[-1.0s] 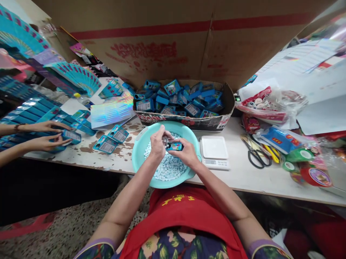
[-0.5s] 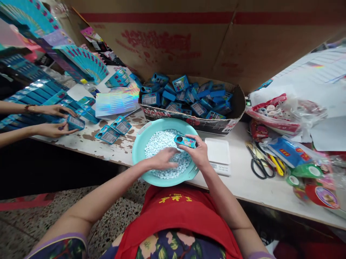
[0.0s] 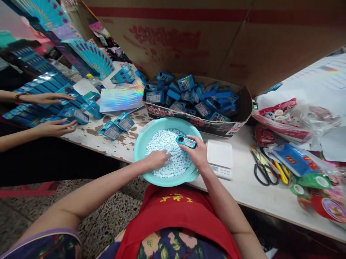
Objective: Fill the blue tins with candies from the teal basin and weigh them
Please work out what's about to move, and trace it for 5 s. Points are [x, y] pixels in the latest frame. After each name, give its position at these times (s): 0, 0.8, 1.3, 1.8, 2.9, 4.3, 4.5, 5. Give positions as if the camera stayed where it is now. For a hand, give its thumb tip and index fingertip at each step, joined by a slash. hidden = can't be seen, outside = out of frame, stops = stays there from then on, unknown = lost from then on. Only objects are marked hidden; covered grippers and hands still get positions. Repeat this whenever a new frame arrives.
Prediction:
blue candy tin: [187, 142] [176, 150] [179, 149] [177, 149] [184, 148] [225, 149] stops
left hand: [168, 160]/[168, 161] [169, 127]/[168, 132] [171, 124]/[170, 131] [164, 125]/[169, 133] [168, 146]/[169, 147] [168, 150]/[166, 147] [170, 148]/[169, 147] [215, 143]/[215, 142]
right hand: [181, 145]/[185, 137] [170, 154]/[173, 145] [172, 154]/[175, 145] [171, 153]/[175, 144] [179, 154]/[184, 143] [264, 170]/[266, 169] [260, 169]/[262, 167] [257, 172]/[258, 170]

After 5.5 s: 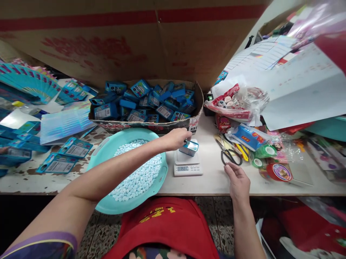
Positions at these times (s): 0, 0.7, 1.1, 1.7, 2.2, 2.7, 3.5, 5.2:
blue candy tin: [189, 147] [189, 147] [189, 147] [189, 147] [189, 147] [154, 151] [112, 157] [71, 165]
left hand: [183, 142]/[189, 142] [183, 140]/[189, 141] [158, 141]/[159, 143] [137, 182]/[137, 185] [137, 176]/[140, 173] [131, 148]/[142, 145] [107, 162]/[107, 149] [148, 190]/[151, 176]
right hand: [227, 166]/[229, 163] [224, 167]/[227, 164] [225, 167]/[227, 164] [218, 162]/[220, 160] [200, 160]/[209, 149] [162, 153]/[155, 146] [123, 155]/[124, 137] [166, 89]/[172, 86]

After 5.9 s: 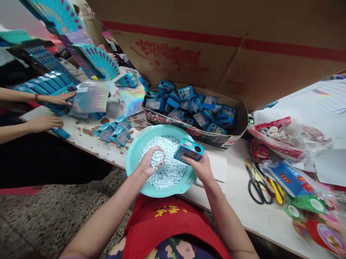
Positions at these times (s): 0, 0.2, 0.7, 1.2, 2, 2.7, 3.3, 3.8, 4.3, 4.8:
blue candy tin: [189, 151] [183, 153] [203, 143] [181, 158] [171, 161] [172, 161] [177, 159] [176, 153] [171, 160] [168, 160]
left hand: [160, 148]/[160, 150] [160, 147]/[159, 149] [155, 149]/[156, 150] [153, 143]/[154, 147] [158, 134]/[158, 141] [164, 137]/[165, 143] [157, 134]/[160, 135] [168, 181]/[166, 180] [153, 141]/[153, 146] [158, 135]/[159, 139]
right hand: [183, 157]/[187, 147] [179, 155]/[183, 146] [225, 139]/[204, 130] [181, 153]/[183, 146] [162, 165]/[168, 156] [165, 165]/[170, 156] [173, 162]/[180, 153] [172, 157]/[179, 149] [166, 165]/[173, 156] [162, 165]/[167, 156]

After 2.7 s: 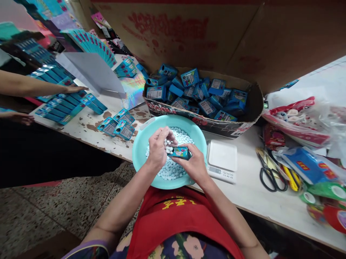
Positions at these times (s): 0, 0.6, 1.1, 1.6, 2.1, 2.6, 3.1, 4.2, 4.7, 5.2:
blue candy tin: [179, 153] [185, 151] [183, 144] [178, 152] [175, 152] [177, 152] [176, 152] [229, 152] stops
left hand: [169, 128]/[171, 135] [162, 126]/[164, 127] [175, 172]/[174, 171] [158, 133]/[158, 139] [163, 126]/[164, 131] [160, 126]/[162, 137] [157, 125]/[162, 139] [168, 169]/[168, 168] [169, 149]/[168, 148] [167, 128]/[170, 138]
right hand: [172, 158]/[177, 148] [180, 154]/[187, 144] [179, 149]/[186, 140] [173, 158]/[180, 148] [169, 158]/[174, 148] [172, 158]/[177, 148] [170, 157]/[175, 147] [256, 157]/[263, 151] [262, 164]/[265, 162] [220, 158]/[231, 147]

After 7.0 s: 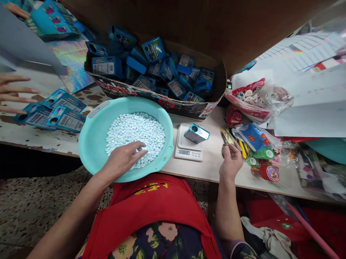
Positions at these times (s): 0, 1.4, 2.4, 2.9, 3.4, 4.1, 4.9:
blue candy tin: [196, 134] [185, 129] [45, 122] [30, 101] [33, 106] stops
blue candy tin: hidden hidden hidden hidden [190, 82] [157, 128] [140, 141]
left hand: [146, 151]/[145, 148] [134, 130]/[144, 130] [58, 125]/[29, 122] [49, 102]/[5, 100] [125, 139]/[123, 125] [162, 149]/[162, 141] [106, 116]/[109, 118]
right hand: [226, 146]/[229, 145] [179, 134]/[186, 121] [186, 78]/[191, 73] unknown

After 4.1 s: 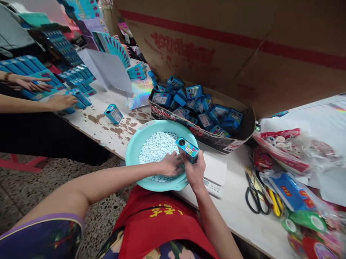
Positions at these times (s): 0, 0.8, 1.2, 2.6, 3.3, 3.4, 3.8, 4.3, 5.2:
blue candy tin: [187, 150] [170, 156] [170, 155] [170, 155] [176, 149] [176, 149] [175, 151] [170, 155] [171, 154]
left hand: [183, 170]/[184, 163] [158, 132]/[157, 133] [160, 129]/[157, 134] [166, 128]/[164, 136] [167, 174]/[162, 162] [168, 176]/[168, 166] [164, 141]/[162, 142] [165, 129]/[161, 135] [167, 125]/[166, 137]
right hand: [184, 154]/[189, 151] [168, 159]/[172, 153] [167, 159]/[172, 153] [167, 159]/[172, 152] [172, 152]/[179, 152] [173, 152]/[180, 152] [175, 155]/[179, 151] [167, 158]/[174, 156] [169, 156]/[171, 152]

